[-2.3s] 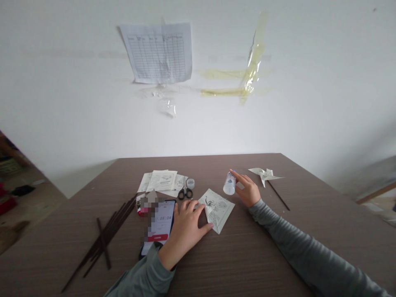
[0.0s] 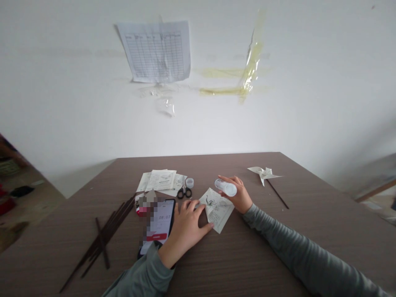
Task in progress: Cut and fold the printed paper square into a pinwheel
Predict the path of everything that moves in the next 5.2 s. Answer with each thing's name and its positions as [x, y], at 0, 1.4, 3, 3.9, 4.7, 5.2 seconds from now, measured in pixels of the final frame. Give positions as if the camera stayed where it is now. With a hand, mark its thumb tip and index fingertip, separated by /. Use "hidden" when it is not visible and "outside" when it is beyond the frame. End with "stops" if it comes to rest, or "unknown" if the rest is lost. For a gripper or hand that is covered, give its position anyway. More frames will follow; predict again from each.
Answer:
white glue bottle with blue top: [226, 187] [226, 181] [200, 175] stops
left hand: [209, 224]/[207, 208] [208, 224]/[206, 207] [196, 223]/[199, 208] [201, 221]/[202, 208] [207, 223]/[207, 208] [206, 222]/[206, 207]
right hand: [217, 190]/[215, 179] [225, 182]/[223, 181] [200, 183]/[199, 177] [212, 189]/[210, 185] [215, 220]/[214, 214] [218, 226]/[213, 213]

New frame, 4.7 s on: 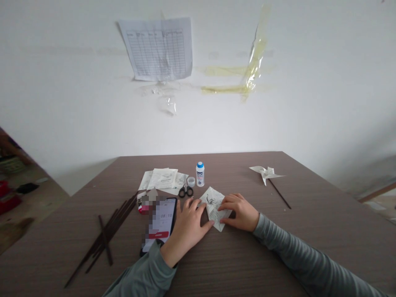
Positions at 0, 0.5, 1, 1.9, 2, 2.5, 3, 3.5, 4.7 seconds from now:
right hand: [217, 219]/[216, 213] [219, 225]/[215, 212] [220, 224]/[216, 213] [229, 215]/[217, 213] [229, 215]/[217, 212] [222, 210]/[219, 215] [221, 207]/[216, 205] [219, 207]/[219, 212] [218, 209]/[214, 210]

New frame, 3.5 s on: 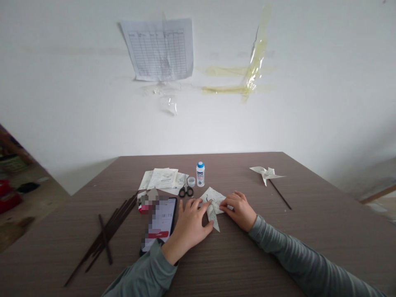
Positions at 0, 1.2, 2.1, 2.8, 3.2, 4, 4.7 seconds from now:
right hand: [219, 207]/[219, 212] [218, 209]/[215, 210] stops

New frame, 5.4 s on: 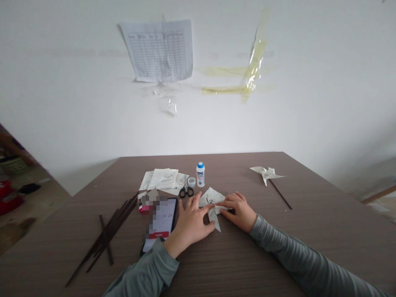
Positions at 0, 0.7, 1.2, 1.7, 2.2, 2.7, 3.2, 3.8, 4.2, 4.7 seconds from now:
right hand: [219, 209]/[211, 207] [218, 211]/[213, 211] [219, 211]/[214, 209] [217, 211]/[214, 211] [218, 208]/[213, 209] [218, 209]/[214, 212] [218, 208]/[216, 213] [218, 206]/[216, 212] [220, 208]/[215, 211] [220, 207]/[219, 213]

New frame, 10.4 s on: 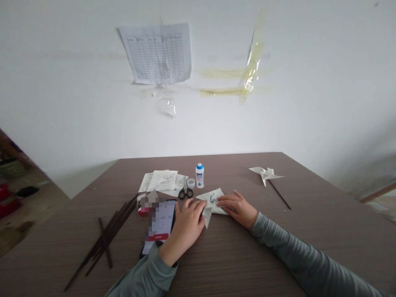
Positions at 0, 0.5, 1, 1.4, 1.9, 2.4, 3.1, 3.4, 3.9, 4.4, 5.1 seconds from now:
white glue bottle with blue top: [200, 176] [200, 176] [200, 176] [200, 176] [200, 176] [200, 176] [199, 175] [209, 171] [232, 177] [227, 184] [221, 188]
left hand: [199, 215]/[208, 203] [199, 214]/[207, 201] [199, 216]/[206, 204] [198, 215]/[205, 199] [196, 216]/[202, 204] [190, 213]/[196, 202] [189, 213]/[196, 206] [189, 213]/[195, 207] [196, 214]/[201, 203] [208, 220]/[208, 203] [210, 219]/[208, 204]
right hand: [219, 204]/[213, 209] [219, 209]/[212, 210] [221, 207]/[213, 207] [223, 208]/[214, 205] [224, 203]/[216, 198] [217, 186]/[209, 181] [207, 185]/[192, 183] [213, 178]/[202, 175] [225, 182]/[224, 170] [218, 184]/[223, 190] [213, 195]/[219, 196]

